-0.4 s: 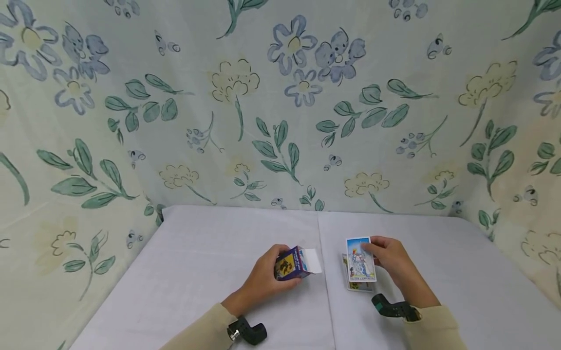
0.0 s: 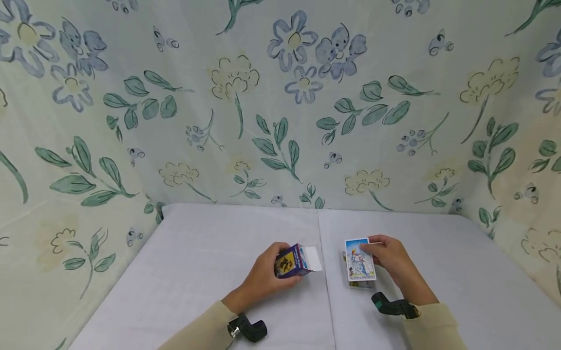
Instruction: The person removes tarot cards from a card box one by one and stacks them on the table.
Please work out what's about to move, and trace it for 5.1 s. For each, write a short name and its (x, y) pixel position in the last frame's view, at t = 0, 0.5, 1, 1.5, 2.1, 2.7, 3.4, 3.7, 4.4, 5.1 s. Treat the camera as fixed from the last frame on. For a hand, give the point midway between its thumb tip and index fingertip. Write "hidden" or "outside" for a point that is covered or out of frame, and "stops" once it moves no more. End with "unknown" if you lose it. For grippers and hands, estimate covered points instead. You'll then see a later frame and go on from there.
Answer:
right hand: (369, 244) (368, 250) (368, 251) (368, 252) stops

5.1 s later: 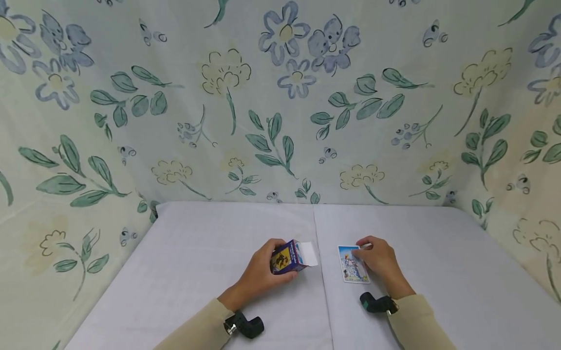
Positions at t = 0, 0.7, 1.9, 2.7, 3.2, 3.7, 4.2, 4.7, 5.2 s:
right hand: (362, 250) (362, 251) (363, 249) (349, 238) (337, 238) (327, 241) (321, 244) (314, 250) (307, 255)

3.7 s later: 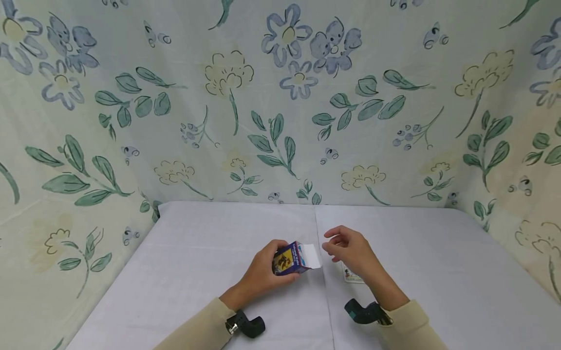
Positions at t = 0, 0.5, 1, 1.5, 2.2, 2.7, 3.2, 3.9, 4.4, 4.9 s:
tarot card with blue, red and yellow picture: hidden hidden hidden hidden hidden (305, 255) (306, 255) (309, 254) (311, 251) (316, 249)
right hand: (329, 241) (322, 244) (315, 250) (308, 255) (308, 256) (310, 256) (312, 258) (319, 254) (325, 249) (331, 244)

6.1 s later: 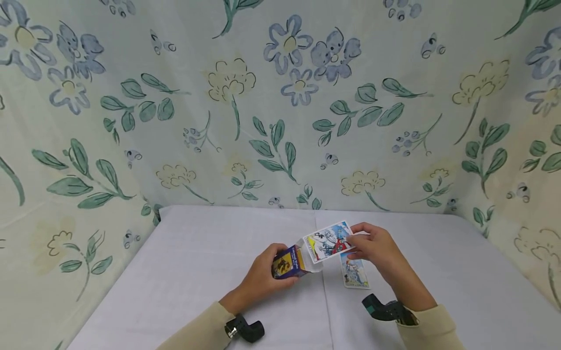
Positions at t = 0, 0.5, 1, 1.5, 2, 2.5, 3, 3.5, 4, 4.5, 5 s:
tarot card with blue, red and yellow picture: (330, 242) (331, 241) (337, 239) (343, 238) (347, 243) (352, 244) (355, 247) (361, 251) (360, 257) (360, 260) (357, 263)
right hand: (352, 235) (354, 235) (358, 235) (362, 231) (364, 230) (368, 231) (368, 232) (373, 236) (373, 242) (371, 250) (366, 253)

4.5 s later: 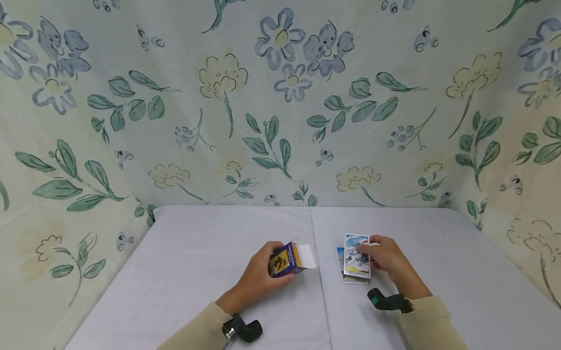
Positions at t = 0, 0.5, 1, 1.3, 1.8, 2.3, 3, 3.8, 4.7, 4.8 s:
tarot card with blue, red and yellow picture: (357, 256) (352, 259) (350, 260) stops
right hand: (367, 246) (362, 249) (358, 250) (359, 252) (361, 255) (362, 256) (362, 256) (362, 255) (361, 252) (361, 250)

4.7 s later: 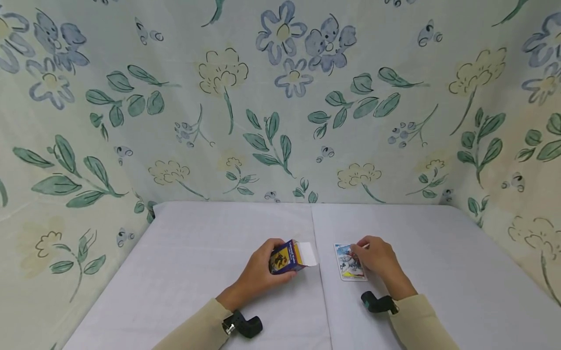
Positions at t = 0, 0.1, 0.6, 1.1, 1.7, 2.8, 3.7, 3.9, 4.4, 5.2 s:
right hand: (362, 249) (361, 248) (347, 239) (334, 242) (323, 246) (308, 257) (307, 259) (310, 260) (312, 259) (318, 255)

